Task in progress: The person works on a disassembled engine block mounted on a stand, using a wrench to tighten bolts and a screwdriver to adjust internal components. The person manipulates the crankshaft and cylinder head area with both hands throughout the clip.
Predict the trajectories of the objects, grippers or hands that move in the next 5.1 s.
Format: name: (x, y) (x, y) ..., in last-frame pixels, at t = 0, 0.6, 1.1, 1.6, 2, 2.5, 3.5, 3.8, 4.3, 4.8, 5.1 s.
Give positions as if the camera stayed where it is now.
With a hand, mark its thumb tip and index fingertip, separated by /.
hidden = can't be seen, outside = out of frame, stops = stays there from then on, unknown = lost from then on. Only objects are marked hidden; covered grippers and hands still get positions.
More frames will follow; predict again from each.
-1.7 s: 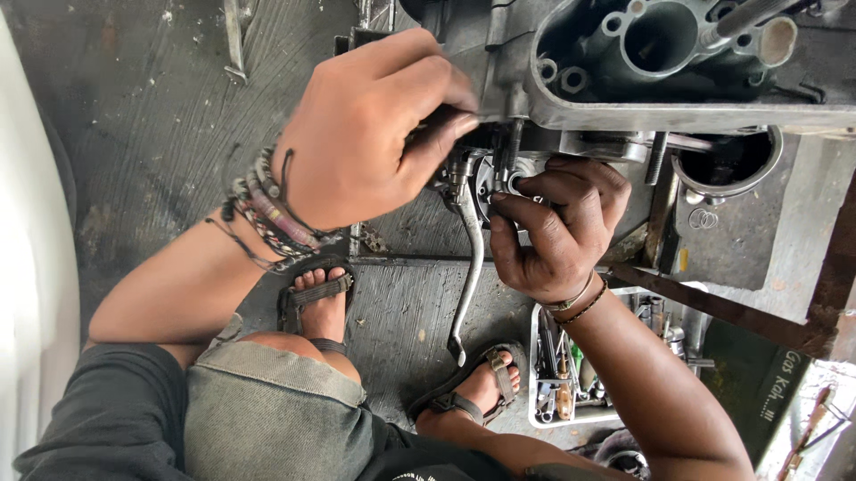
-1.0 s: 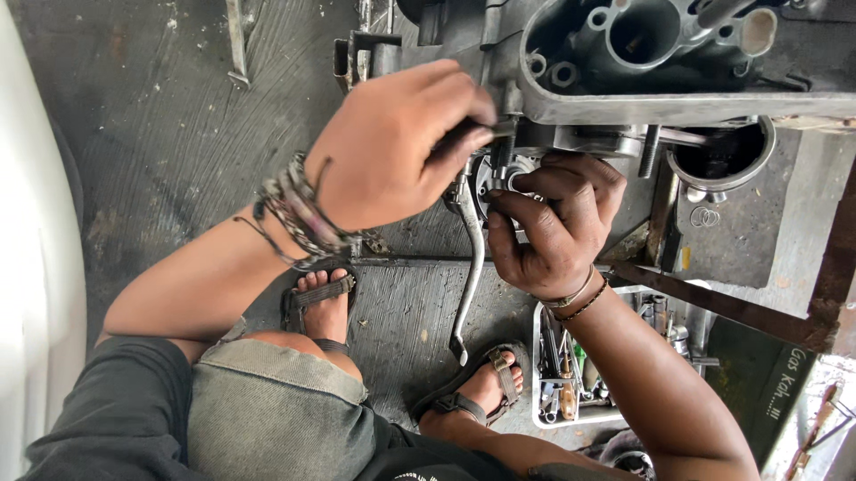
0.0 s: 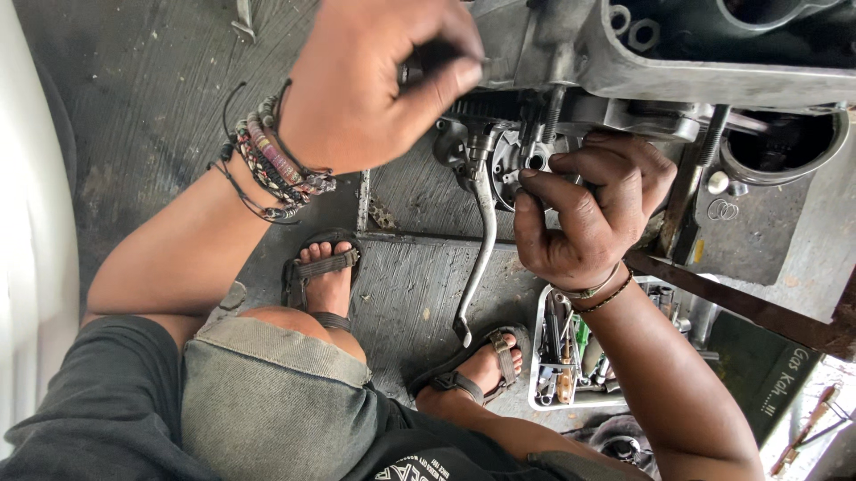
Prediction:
small metal ring wrench: (564, 174) hidden hidden (573, 237) (633, 222) (647, 195) (628, 159) (623, 149) (637, 143) (629, 161) (632, 154)
dark steel wrench: (428, 68) (442, 158) (472, 247) hidden hidden hidden hidden hidden hidden hidden hidden
left hand: (477, 60)/(471, 64) (469, 192)/(469, 188) (501, 232)/(501, 228) (555, 224)/(545, 221) (610, 213)/(591, 215) (611, 171)/(599, 177) (604, 155)/(596, 170) (599, 155)/(591, 156) (598, 148)/(585, 160) (609, 159)/(599, 174) (603, 160)/(597, 170)
right hand: (527, 191)/(529, 177) (515, 289)/(543, 278) (493, 256)/(501, 247) (566, 245)/(571, 232) (633, 227)/(642, 216) (640, 197)/(637, 188) (633, 159)/(633, 159) (633, 163)/(634, 172) (627, 167)/(634, 178) (624, 176)/(632, 177) (627, 167)/(631, 168)

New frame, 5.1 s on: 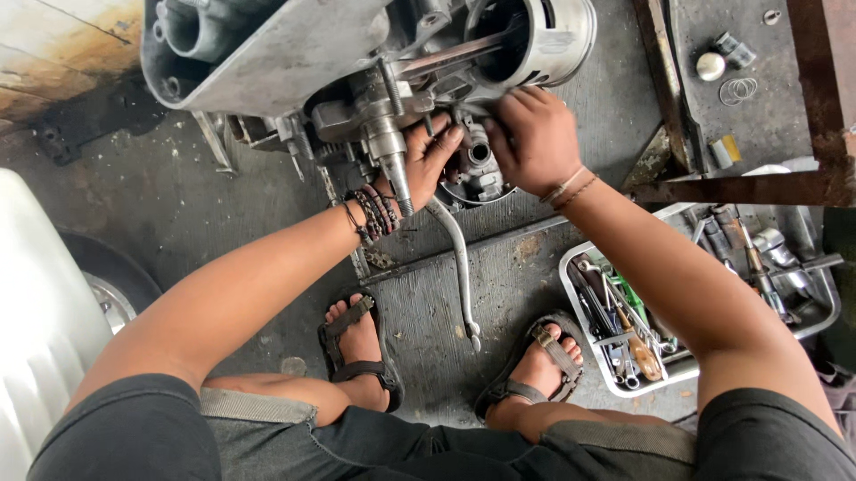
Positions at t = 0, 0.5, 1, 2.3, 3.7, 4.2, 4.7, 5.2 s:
right hand: (487, 126)/(498, 124) (495, 132)/(511, 135) (491, 122)/(496, 111) (500, 115)/(511, 115) (488, 132)/(490, 104) (479, 124)/(494, 114) stops

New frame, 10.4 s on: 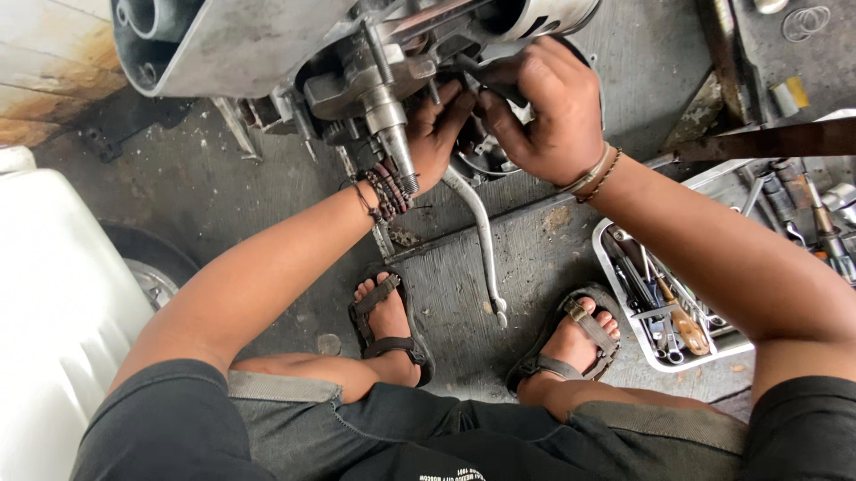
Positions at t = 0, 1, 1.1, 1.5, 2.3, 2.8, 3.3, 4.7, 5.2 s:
small metal ring wrench: (492, 77) (470, 95) (470, 103) (472, 104) (467, 93) (468, 91) (481, 96) (470, 70) (485, 91)
left hand: (470, 96)/(483, 104) (489, 224)/(491, 201) (479, 227)/(482, 200) (456, 209)/(464, 188) (446, 182)/(461, 190) (447, 184)/(461, 191) (443, 185)/(462, 190) (466, 198)/(467, 183) (452, 182)/(460, 189)
right hand: (484, 92)/(489, 81) (467, 116)/(449, 102) (464, 125)/(455, 112) (467, 125)/(459, 114) (465, 114)/(455, 102) (462, 117)/(451, 104) (482, 116)/(482, 102) (480, 102)/(482, 85) (496, 109)/(500, 103)

